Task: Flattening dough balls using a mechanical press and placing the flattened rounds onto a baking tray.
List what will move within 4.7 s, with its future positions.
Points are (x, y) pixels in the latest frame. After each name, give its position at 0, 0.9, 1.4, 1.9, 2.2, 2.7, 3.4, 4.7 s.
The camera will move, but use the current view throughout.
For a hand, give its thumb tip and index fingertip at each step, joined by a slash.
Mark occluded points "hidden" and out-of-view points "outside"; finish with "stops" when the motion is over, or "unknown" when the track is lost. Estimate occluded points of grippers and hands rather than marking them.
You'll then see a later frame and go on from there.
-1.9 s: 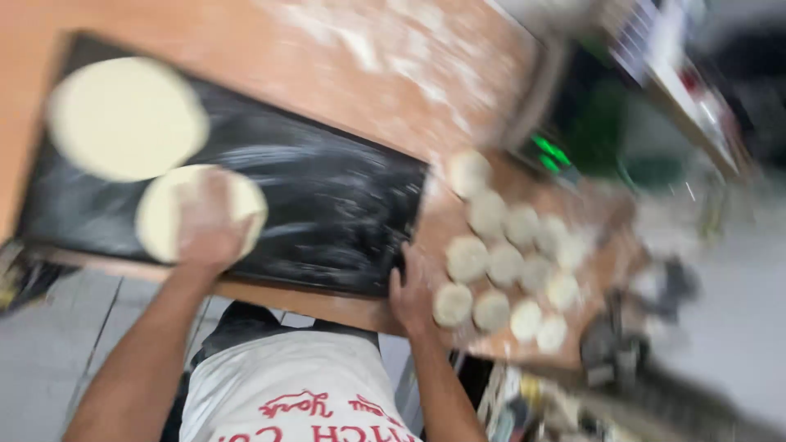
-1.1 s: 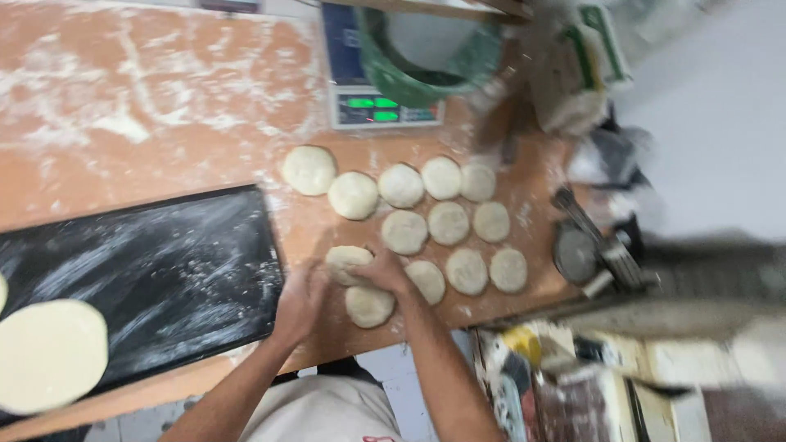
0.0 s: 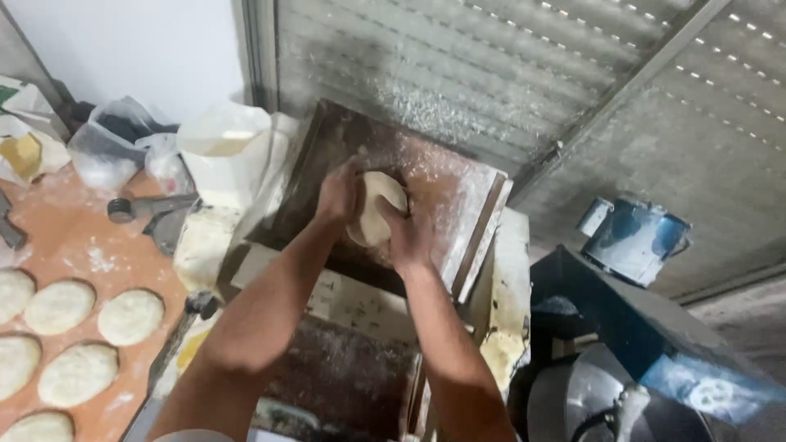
dough ball: (378, 207) (387, 220) (384, 224) (393, 225) (392, 223) (389, 236) (396, 229) (395, 229)
left hand: (364, 175)/(364, 183) (384, 165)/(390, 187) (375, 172)/(382, 198) (379, 174)/(387, 201) (381, 172)/(392, 201) (381, 178)/(383, 208) (385, 176)/(392, 202) (377, 185)/(382, 209)
right hand: (380, 204)/(389, 194) (390, 203)/(399, 198) (377, 204)/(385, 197) (390, 207)/(402, 201) (390, 205)/(399, 199) (384, 216)/(397, 207) stops

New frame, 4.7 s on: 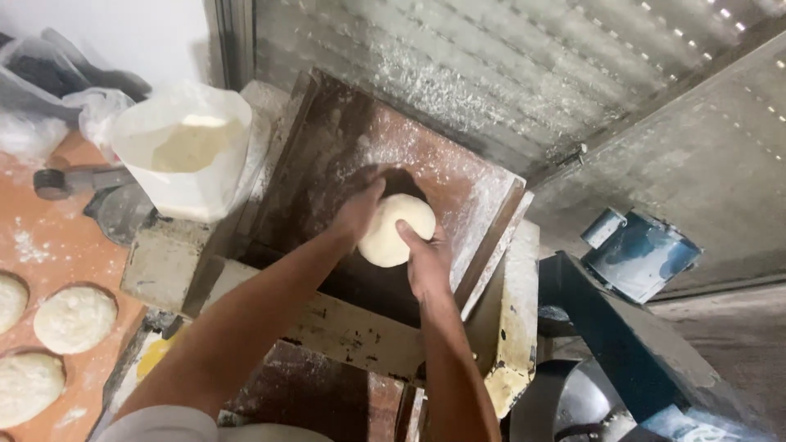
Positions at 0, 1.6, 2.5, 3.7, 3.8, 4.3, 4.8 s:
dough ball: (395, 230) (398, 238) (347, 283) (381, 265) (380, 220) (338, 268) (304, 361)
left hand: (382, 186)/(385, 210) (386, 187)/(394, 218) (264, 313)/(298, 300) (287, 329)/(300, 312) (280, 333)/(294, 328) (312, 341)/(298, 324) (251, 330)/(299, 322)
right hand: (396, 229)/(406, 216) (401, 230)/(404, 215) (357, 397)/(352, 386) (392, 241)/(394, 221) (391, 202)/(397, 189) (341, 391)/(336, 376) (370, 343)/(355, 325)

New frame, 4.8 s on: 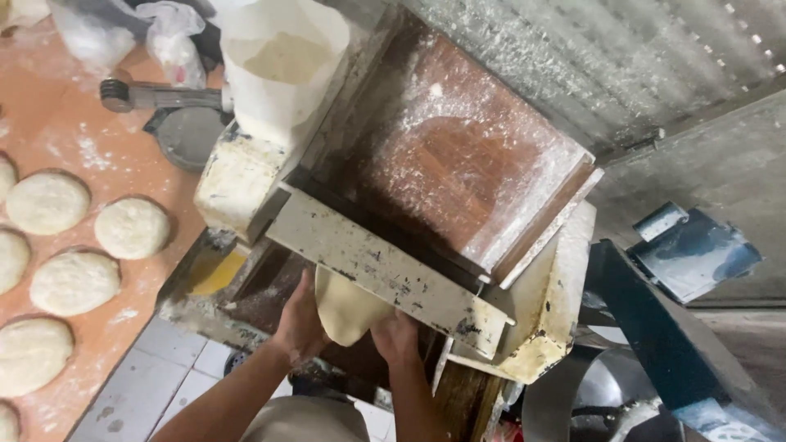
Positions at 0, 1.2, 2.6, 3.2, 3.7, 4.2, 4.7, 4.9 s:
dough ball: (350, 306) (406, 218) outside outside outside outside outside outside
left hand: (305, 268)/(345, 269) (348, 287)/(340, 263) outside outside outside outside outside outside
right hand: (407, 300)/(392, 281) (440, 301)/(404, 296) outside outside outside outside outside outside

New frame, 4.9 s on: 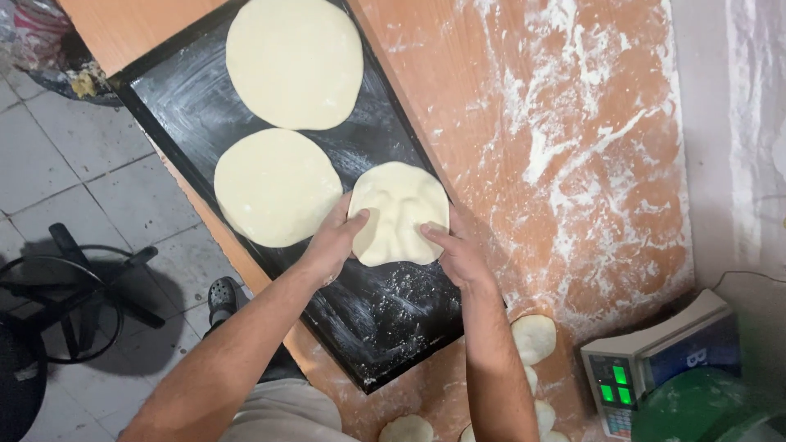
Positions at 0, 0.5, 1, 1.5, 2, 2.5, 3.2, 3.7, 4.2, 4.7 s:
dough ball: (407, 431) (407, 431) (407, 431) (407, 431) (407, 431) (407, 431) outside outside outside outside
left hand: (363, 210)/(365, 194) (362, 239)/(341, 199) (370, 261)/(360, 216) (347, 285)/(347, 255) (367, 292)/(381, 263) (383, 263)/(393, 228) (397, 392)/(425, 354) outside outside outside
right hand: (424, 228)/(426, 201) (422, 241)/(440, 205) (419, 254)/(443, 215) (391, 274)/(396, 248) (396, 290)/(393, 263) (414, 295)/(414, 275) outside outside outside outside

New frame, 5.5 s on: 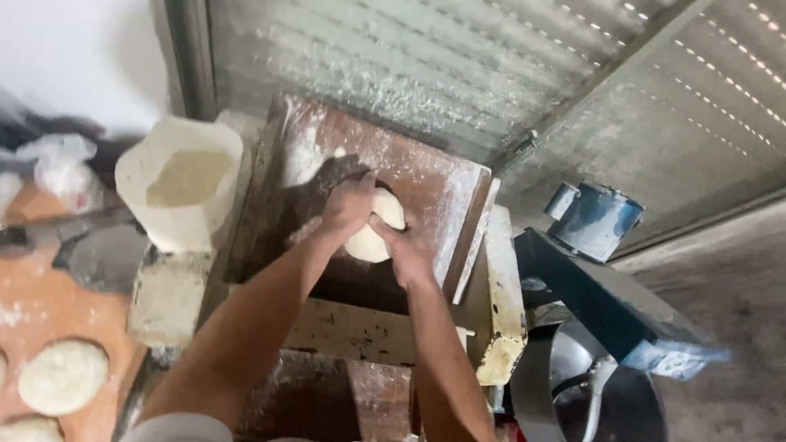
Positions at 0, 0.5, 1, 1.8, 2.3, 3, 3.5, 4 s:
dough ball: (375, 226) (389, 234) (386, 260) (386, 239) (381, 245) (380, 247) (373, 257) (373, 257)
left hand: (365, 181)/(371, 197) (371, 189)/(376, 213) (380, 215)/(373, 215) (362, 191)/(373, 215) (374, 203)/(372, 211) (365, 197)/(370, 215) (371, 214)/(368, 230) (359, 204)/(365, 224)
right hand: (379, 219)/(388, 208) (388, 230)/(390, 220) (388, 245)/(392, 231) (386, 235)/(392, 222) (379, 242)/(384, 227) (382, 243)/(384, 230) (373, 250)/(375, 237) (375, 251)/(380, 234)

